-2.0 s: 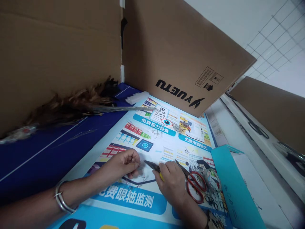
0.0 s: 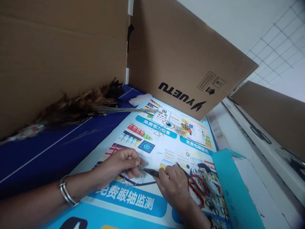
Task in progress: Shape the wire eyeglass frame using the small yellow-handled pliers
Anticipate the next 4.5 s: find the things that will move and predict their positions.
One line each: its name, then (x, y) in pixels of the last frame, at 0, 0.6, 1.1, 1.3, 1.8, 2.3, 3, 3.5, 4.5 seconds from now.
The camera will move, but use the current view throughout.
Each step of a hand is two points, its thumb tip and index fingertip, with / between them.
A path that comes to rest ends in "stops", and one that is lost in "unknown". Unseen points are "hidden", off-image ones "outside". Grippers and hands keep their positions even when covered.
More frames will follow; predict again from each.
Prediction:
left hand: (143, 160)/(138, 164) (145, 161)/(141, 165) (143, 161)/(139, 164) (144, 161)/(140, 165) (146, 166)/(141, 171) (143, 168)/(141, 170) (144, 164)/(138, 170) stops
right hand: (157, 176)/(160, 171) (159, 176)/(161, 171) (159, 173)/(161, 172) (159, 173)/(162, 172) (159, 172)/(160, 171) (157, 173)/(158, 170) (155, 177)/(158, 175) (156, 177)/(159, 175) (154, 176)/(155, 177)

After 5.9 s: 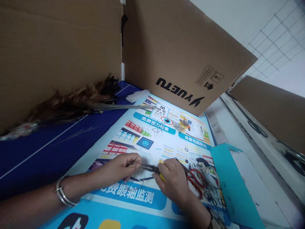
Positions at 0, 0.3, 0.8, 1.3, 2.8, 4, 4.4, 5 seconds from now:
thin wire eyeglass frame: (138, 174) (138, 174) (138, 174) (138, 174) (138, 170) (139, 167) stops
left hand: (142, 164)/(137, 169) (142, 164)/(136, 169) (142, 164)/(136, 170) (143, 163)/(137, 170) (142, 158)/(136, 164) stops
right hand: (154, 173)/(159, 173) (155, 173)/(160, 172) (155, 174)/(159, 174) (153, 175)/(157, 174) (156, 173)/(160, 171) (155, 176)/(158, 175) (157, 172)/(157, 175) (157, 176)/(159, 179)

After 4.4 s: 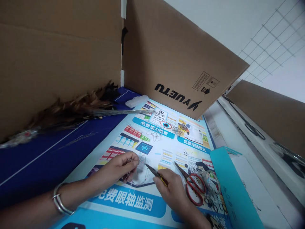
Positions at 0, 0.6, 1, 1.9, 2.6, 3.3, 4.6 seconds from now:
small yellow-handled pliers: (157, 174) (156, 177) (159, 173) (159, 173) (153, 179) (154, 184) (156, 180)
thin wire eyeglass frame: (140, 172) (139, 173) (139, 174) (138, 176) (136, 178) (135, 183) (137, 177)
left hand: (141, 159)/(136, 166) (141, 161)/(135, 168) (141, 165)/(135, 170) (140, 167)/(135, 172) (142, 168)/(138, 168) (141, 165)/(138, 169) (141, 163)/(138, 166)
right hand: (156, 177)/(156, 180) (156, 181)/(158, 185) (159, 178)/(158, 176) (157, 176)/(158, 174) (150, 183)/(152, 182) (152, 189)/(156, 186) (155, 183)/(155, 193)

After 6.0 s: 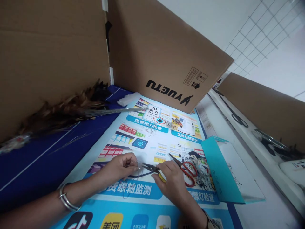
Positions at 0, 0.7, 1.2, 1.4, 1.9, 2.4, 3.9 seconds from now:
small yellow-handled pliers: (156, 170) (155, 170) (154, 173) (153, 174) (153, 173) (150, 173) (150, 175)
left hand: (139, 168)/(134, 168) (135, 173)/(134, 172) (136, 172)/(135, 171) (137, 170)/(134, 169) (140, 167)/(135, 167) (138, 165)/(134, 165) (140, 163)/(134, 166)
right hand: (154, 173)/(156, 168) (152, 174)/(156, 171) (152, 176)/(157, 175) (152, 178)/(156, 176) (153, 176)/(157, 176) (151, 176)/(155, 175) (149, 180)/(151, 179)

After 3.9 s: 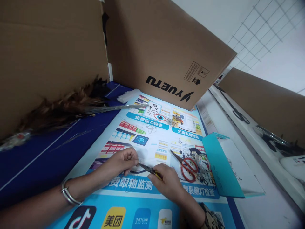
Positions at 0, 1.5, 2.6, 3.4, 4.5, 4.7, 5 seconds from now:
small yellow-handled pliers: (152, 170) (151, 170) (152, 171) (151, 170) (151, 170) (153, 165) (153, 158)
thin wire eyeglass frame: (134, 170) (135, 166) (136, 166) (135, 167) (135, 168) (136, 166) (136, 164)
left hand: (141, 159)/(135, 162) (140, 159)/(133, 163) (139, 158)/(136, 161) (140, 157)/(136, 160) (140, 157)/(136, 159) (139, 155)/(136, 157) (140, 154)/(135, 155)
right hand: (150, 175)/(153, 174) (151, 174)/(154, 174) (150, 174)/(154, 176) (148, 175)/(153, 173) (149, 174)/(153, 172) (151, 170)/(153, 166) (150, 162)/(152, 158)

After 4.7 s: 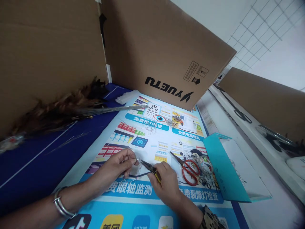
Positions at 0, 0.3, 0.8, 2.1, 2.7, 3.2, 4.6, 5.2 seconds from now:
small yellow-handled pliers: (152, 169) (153, 160) (146, 155) (155, 150) (153, 152) (154, 151) (158, 150) (157, 150)
thin wire eyeglass frame: (134, 169) (134, 167) (136, 165) (140, 165) (138, 165) (139, 165) stops
left hand: (137, 158)/(134, 160) (138, 156)/(133, 158) (137, 155)/(133, 157) (139, 159)/(137, 156) (138, 157)/(135, 154) (137, 158)/(134, 156) (135, 157)/(136, 159) (131, 157)/(130, 157)
right hand: (150, 173)/(152, 169) (149, 165)/(151, 161) (141, 161)/(143, 157) (148, 157)/(150, 153) (148, 159)/(147, 156) (147, 164)/(148, 156) (147, 161)/(151, 153) (147, 164)/(151, 154)

